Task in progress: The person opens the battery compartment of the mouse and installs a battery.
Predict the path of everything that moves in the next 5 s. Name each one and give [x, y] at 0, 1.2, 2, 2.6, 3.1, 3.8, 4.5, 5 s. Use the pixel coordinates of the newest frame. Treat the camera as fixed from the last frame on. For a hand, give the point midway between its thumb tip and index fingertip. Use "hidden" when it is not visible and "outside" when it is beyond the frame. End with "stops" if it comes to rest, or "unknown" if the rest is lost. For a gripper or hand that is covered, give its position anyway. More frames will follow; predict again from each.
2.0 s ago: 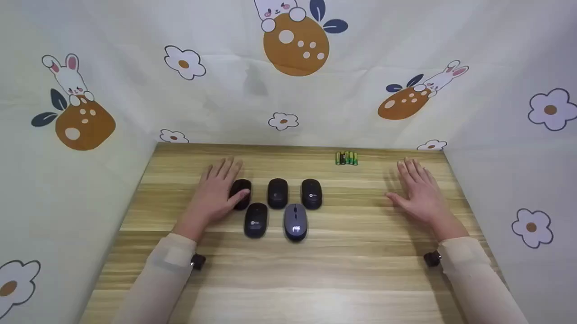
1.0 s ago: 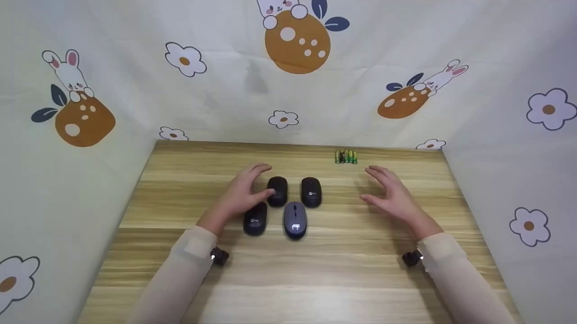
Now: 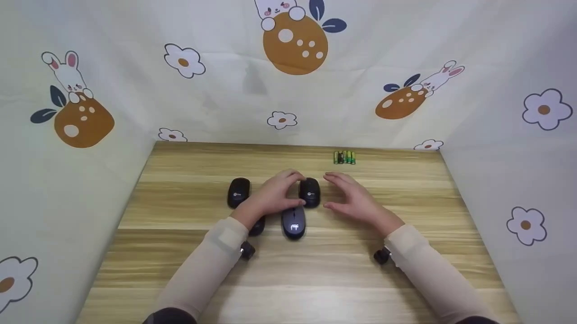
left hand: [302, 193] [307, 198] [309, 193] [309, 191] [307, 188] [308, 186] stops
right hand: [321, 193] [309, 198] [310, 194] [311, 191] [314, 188] stops

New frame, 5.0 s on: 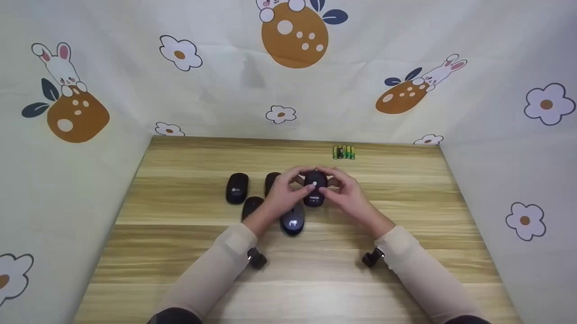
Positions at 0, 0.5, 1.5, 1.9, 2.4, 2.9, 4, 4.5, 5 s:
black battery cover: hidden hidden [320, 180] [321, 178] [321, 176] [328, 171] [342, 168] [349, 168] [354, 167]
left hand: [311, 180] [311, 184] [313, 187] [313, 188] [313, 189] stops
right hand: [315, 182] [314, 184] [316, 187] [317, 184] [318, 182] [325, 175] [341, 170] [348, 170] [353, 170]

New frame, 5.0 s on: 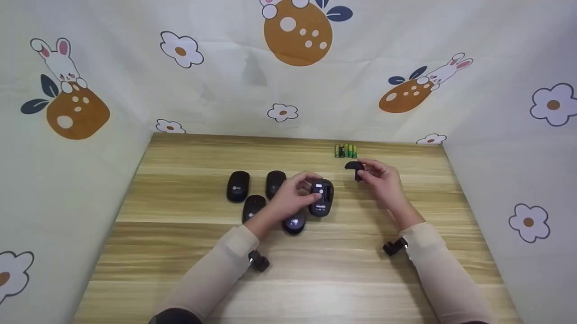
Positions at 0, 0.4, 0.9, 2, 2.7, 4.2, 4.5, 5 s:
right hand: [355, 169] [356, 170] [355, 171] [354, 172] [355, 171] [349, 154] stops

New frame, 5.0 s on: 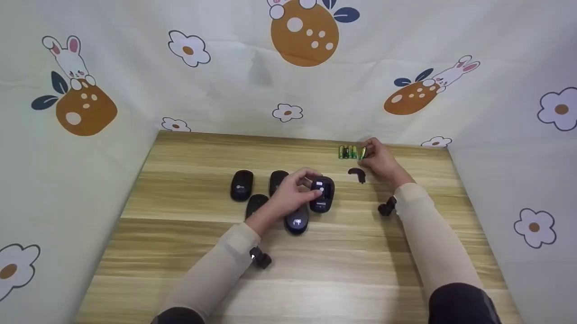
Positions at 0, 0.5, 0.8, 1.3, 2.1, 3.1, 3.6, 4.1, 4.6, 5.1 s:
green and yellow battery: [363, 153] [365, 152] [361, 154] [356, 159] [346, 171] [332, 182] stops
right hand: [356, 157] [361, 156] [358, 156] [354, 160] [342, 169] [327, 181] stops

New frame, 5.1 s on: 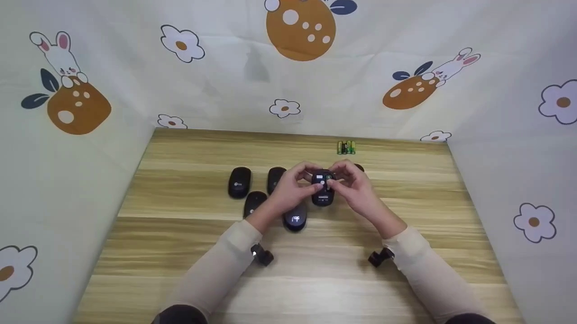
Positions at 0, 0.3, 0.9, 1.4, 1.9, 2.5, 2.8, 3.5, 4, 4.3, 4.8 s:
black wireless mouse: [323, 188] [323, 188] [323, 189] [324, 188] [326, 189] [324, 189] [324, 186] [328, 183] [333, 181] [337, 178] [339, 175]
green and yellow battery: [329, 181] [329, 181] [330, 182] [329, 182] [331, 183] [330, 182] [331, 181] [334, 177] [339, 174] [341, 171] [344, 169]
left hand: [318, 180] [318, 180] [319, 180] [318, 180] [321, 182] [319, 180] [319, 177] [323, 176] [328, 183] [331, 181] [334, 177]
right hand: [325, 179] [326, 182] [328, 185] [324, 177] [325, 180] [325, 179] [323, 182] [326, 186] [332, 183] [334, 180] [337, 177]

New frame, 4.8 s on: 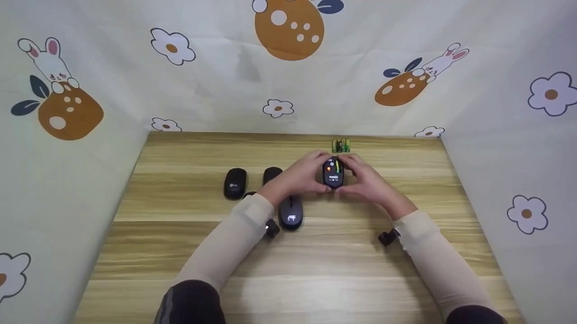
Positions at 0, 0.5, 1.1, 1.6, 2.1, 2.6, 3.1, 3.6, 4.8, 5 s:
left hand: [329, 175] [331, 176] [330, 177] [330, 176] [330, 174] [326, 173] [320, 181] [304, 192] [287, 213] [287, 214]
right hand: [332, 175] [333, 175] [332, 175] [332, 175] [334, 176] [337, 176] [337, 181] [327, 193] [297, 212] [294, 214]

